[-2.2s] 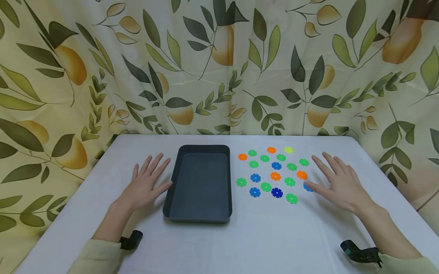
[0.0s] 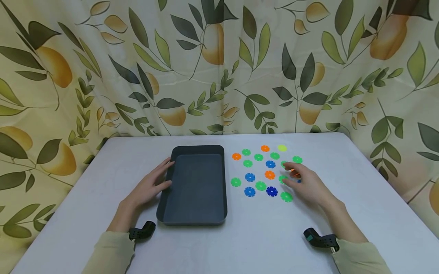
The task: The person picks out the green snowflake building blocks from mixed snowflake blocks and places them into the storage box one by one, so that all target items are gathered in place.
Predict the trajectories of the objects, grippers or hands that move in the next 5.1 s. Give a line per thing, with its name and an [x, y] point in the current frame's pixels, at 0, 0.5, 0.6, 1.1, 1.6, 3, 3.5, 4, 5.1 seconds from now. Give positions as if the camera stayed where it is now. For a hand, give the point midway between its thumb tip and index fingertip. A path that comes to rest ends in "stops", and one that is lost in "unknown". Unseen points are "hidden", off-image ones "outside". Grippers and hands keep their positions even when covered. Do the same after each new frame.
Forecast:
green snowflake block: [283, 180] [283, 180] [283, 180] [283, 180] [283, 179] [285, 177] [277, 174] [262, 167] [216, 158]
right hand: [290, 172] [290, 174] [289, 175] [288, 177] [288, 177] [290, 175] [282, 172] [267, 164] [223, 156]

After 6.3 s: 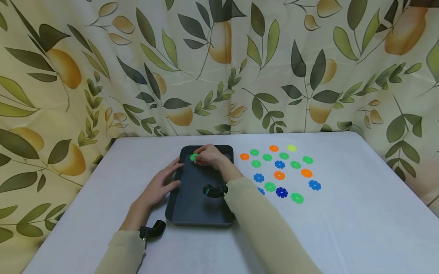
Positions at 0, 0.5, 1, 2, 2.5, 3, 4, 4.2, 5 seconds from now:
right hand: [202, 157] [199, 157] [201, 154] [212, 151] [237, 159] [264, 173] [297, 186] [298, 188] [300, 196]

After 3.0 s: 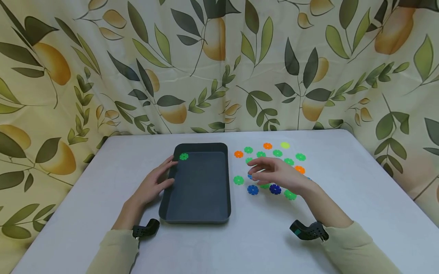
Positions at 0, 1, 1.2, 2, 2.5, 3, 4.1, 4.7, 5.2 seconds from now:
green snowflake block: [290, 195] [290, 195] [290, 195] [290, 195] [291, 194] [292, 195] [273, 171] [247, 160] [224, 153]
right hand: [258, 170] [290, 183] [291, 184] [294, 192] [294, 194] [294, 196] [277, 169] [253, 158] [231, 152]

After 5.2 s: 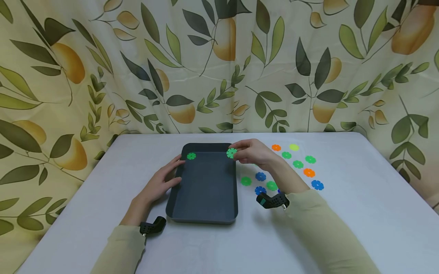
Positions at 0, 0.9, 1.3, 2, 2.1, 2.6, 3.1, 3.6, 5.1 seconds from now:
green snowflake block: [232, 153] [199, 160] [193, 162] [190, 163] stops
right hand: [239, 152] [206, 159] [200, 161] [201, 158] [202, 158] [204, 156] [213, 152] [235, 157] [276, 176]

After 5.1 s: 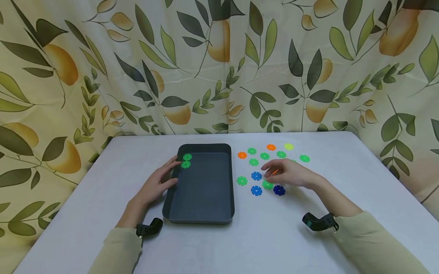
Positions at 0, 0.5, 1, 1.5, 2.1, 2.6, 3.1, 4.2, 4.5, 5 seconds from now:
green snowflake block: [268, 184] [268, 184] [268, 184] [267, 184] [267, 185] [266, 185] [261, 180] [228, 162] [218, 160] [203, 161]
right hand: [272, 175] [271, 177] [271, 181] [271, 184] [271, 186] [271, 185] [266, 178] [233, 161] [223, 159] [209, 161]

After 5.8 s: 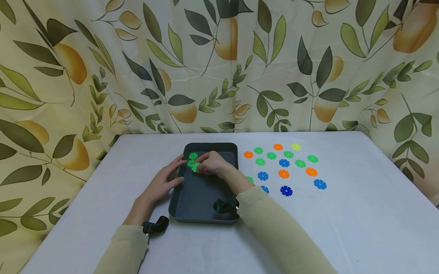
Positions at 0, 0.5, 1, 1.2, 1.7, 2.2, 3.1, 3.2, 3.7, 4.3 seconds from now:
right hand: [204, 167] [200, 167] [199, 166] [201, 164] [204, 163] [202, 162] [223, 154] [228, 154] [243, 158] [254, 165]

